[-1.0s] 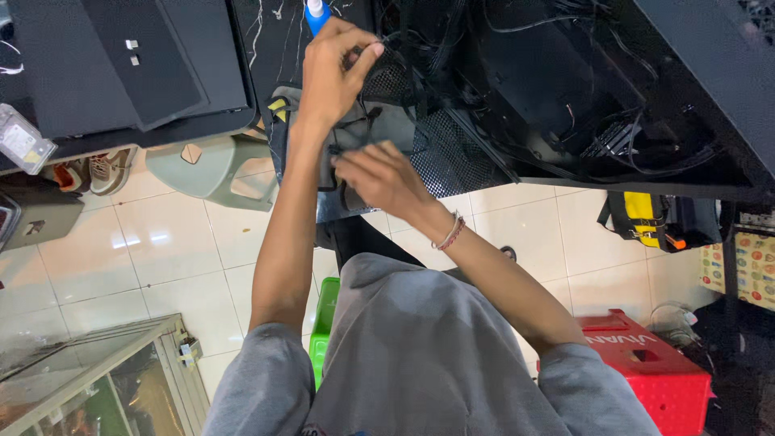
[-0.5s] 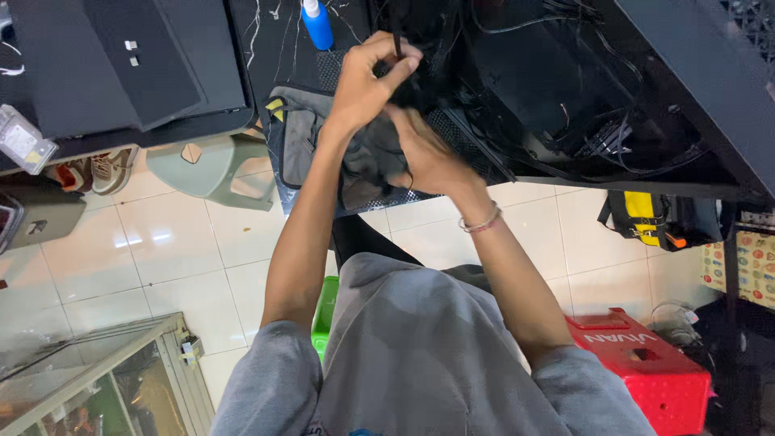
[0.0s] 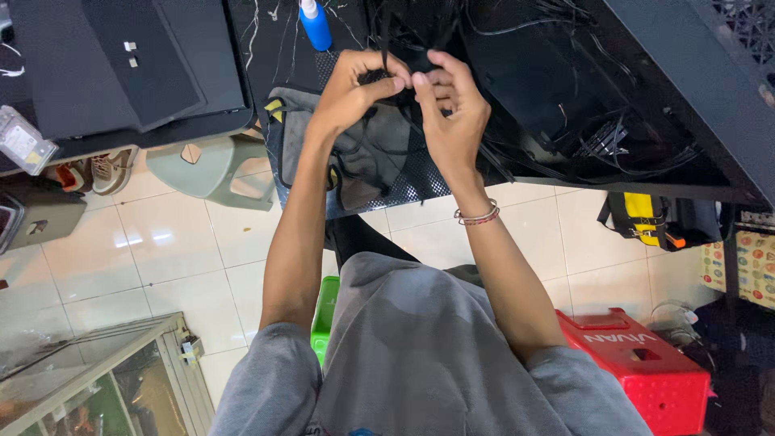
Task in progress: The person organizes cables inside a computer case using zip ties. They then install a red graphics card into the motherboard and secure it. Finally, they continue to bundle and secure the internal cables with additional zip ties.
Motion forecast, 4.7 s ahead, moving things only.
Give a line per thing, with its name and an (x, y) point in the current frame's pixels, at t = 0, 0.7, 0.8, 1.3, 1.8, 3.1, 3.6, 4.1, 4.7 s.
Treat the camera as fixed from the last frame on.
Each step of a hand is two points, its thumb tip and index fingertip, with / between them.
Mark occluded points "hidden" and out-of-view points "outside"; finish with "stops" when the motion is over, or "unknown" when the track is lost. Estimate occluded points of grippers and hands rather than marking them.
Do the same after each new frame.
black cable bundle: (408, 75) (451, 123) (444, 130) (446, 126) (447, 119) (452, 109) (455, 105) (455, 103) (466, 120)
thin black cable tie: hidden hidden (439, 141) (381, 144) hidden (451, 111) (452, 108) (454, 101) hidden
left hand: (407, 80)/(414, 82) (438, 139)/(450, 131) (436, 152)/(448, 143) (392, 149)/(401, 138) (453, 135)/(456, 127) (444, 117)/(452, 112) (445, 117)/(452, 111) (443, 119)/(456, 105) (463, 120)/(475, 80)
right hand: (418, 77)/(427, 58) (514, 130)/(459, 113) (496, 128)/(450, 131) (463, 122)/(445, 123) (451, 116)/(453, 104) (465, 98)/(467, 88) (470, 95)/(465, 90) (464, 97)/(461, 93) (453, 124)/(453, 118)

